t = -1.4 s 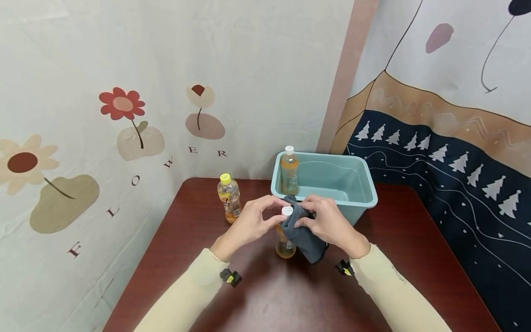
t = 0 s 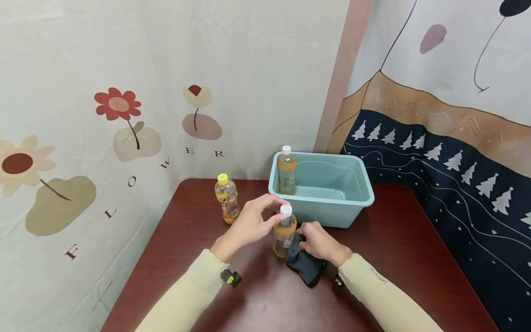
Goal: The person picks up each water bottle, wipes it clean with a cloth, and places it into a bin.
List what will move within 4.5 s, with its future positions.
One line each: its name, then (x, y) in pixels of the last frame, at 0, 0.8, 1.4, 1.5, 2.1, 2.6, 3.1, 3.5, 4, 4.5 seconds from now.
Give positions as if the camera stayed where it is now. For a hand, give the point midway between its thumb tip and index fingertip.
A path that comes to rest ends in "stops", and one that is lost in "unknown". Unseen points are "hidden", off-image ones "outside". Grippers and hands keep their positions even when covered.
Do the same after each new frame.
dark gray cloth: (304, 263) (302, 247) (299, 235) (300, 236) (302, 244) (301, 258) (303, 262) (302, 259) (303, 245) (299, 237)
right hand: (290, 244) (288, 225) (281, 215) (282, 216) (287, 225) (289, 241) (289, 244) (290, 239) (286, 223) (281, 217)

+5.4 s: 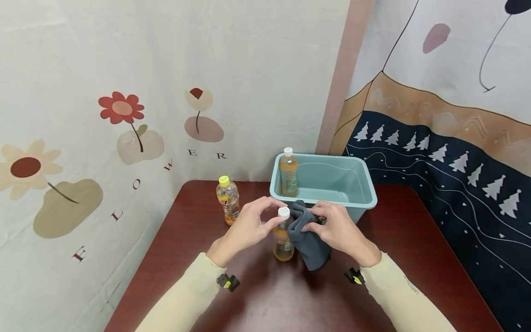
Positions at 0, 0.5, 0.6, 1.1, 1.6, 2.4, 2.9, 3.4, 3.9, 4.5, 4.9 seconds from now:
white-capped tea bottle: (283, 237) (283, 234) (282, 232) (280, 215) (287, 183) (310, 155) (311, 166) (307, 178) stops
dark gray cloth: (307, 240) (317, 244) (318, 246) (319, 248) (320, 253) (324, 257) (326, 257) (329, 257) stops
left hand: (279, 215) (275, 210) (275, 208) (270, 190) (275, 153) (301, 127) (306, 143) (302, 156) (302, 154) (279, 153) (240, 165)
right hand: (294, 223) (304, 227) (305, 228) (307, 232) (306, 236) (310, 240) (312, 240) (315, 241) stops

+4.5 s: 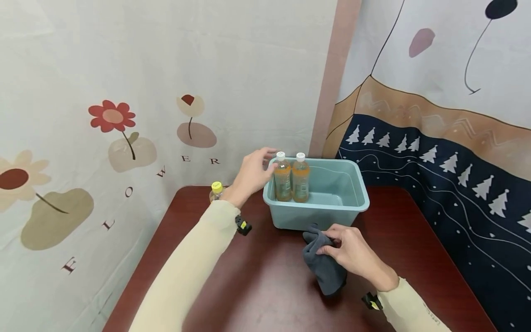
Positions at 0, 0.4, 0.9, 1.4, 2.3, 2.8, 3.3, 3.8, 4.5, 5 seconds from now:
yellow-capped drink bottle: (216, 195) (216, 195) (216, 195) (216, 211) (240, 225) (248, 234) (255, 241) (251, 246) (255, 243) (258, 241)
dark gray cloth: (324, 263) (324, 263) (323, 266) (321, 265) (316, 259) (308, 254) (300, 241) (287, 241) (294, 256) (295, 269)
left hand: (270, 157) (232, 170) (212, 185) (213, 190) (242, 206) (258, 217) (267, 226) stops
right hand: (308, 246) (310, 246) (309, 247) (307, 249) (304, 244) (297, 239) (291, 227) (274, 226) (282, 242) (281, 254)

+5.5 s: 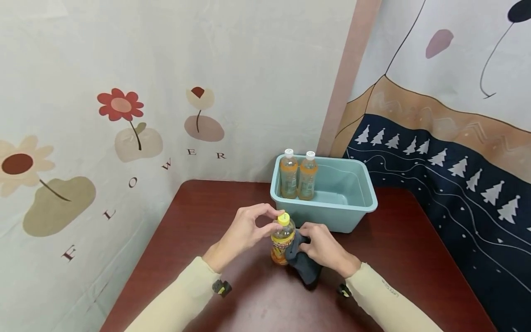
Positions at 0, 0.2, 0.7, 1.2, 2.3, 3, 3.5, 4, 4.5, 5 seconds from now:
dark gray cloth: (302, 260) (304, 252) (302, 242) (300, 245) (301, 269) (302, 265) (305, 251) (300, 241) (297, 241) (297, 246)
right hand: (287, 242) (287, 233) (284, 224) (284, 228) (287, 251) (287, 243) (288, 227) (281, 222) (281, 223) (285, 233)

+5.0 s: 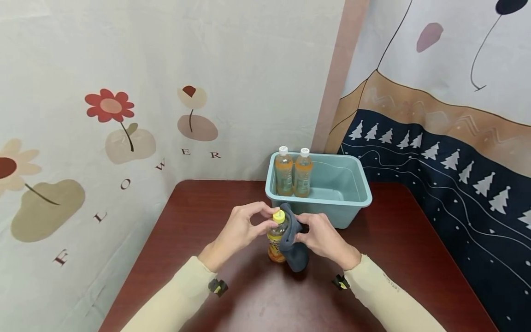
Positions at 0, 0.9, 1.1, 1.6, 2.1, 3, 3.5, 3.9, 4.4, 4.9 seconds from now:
dark gray cloth: (293, 243) (297, 265) (298, 265) (298, 258) (297, 241) (300, 235) (306, 236) (297, 234) (284, 235) (290, 247)
right hand: (281, 230) (286, 252) (285, 250) (284, 239) (280, 224) (287, 219) (295, 221) (285, 215) (272, 223) (281, 237)

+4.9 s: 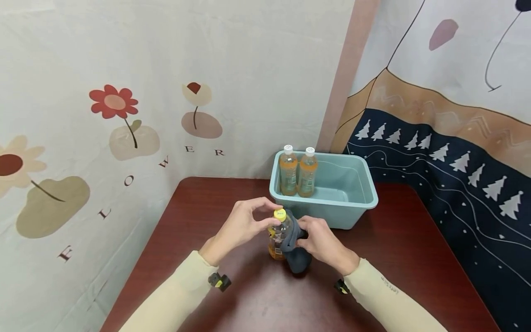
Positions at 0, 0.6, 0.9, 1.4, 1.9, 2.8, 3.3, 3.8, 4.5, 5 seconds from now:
dark gray cloth: (294, 247) (298, 264) (299, 263) (302, 252) (297, 236) (299, 252) (300, 264) (302, 262) (302, 247) (299, 238)
right hand: (284, 236) (287, 251) (285, 244) (285, 231) (279, 222) (284, 238) (289, 251) (287, 246) (285, 227) (281, 223)

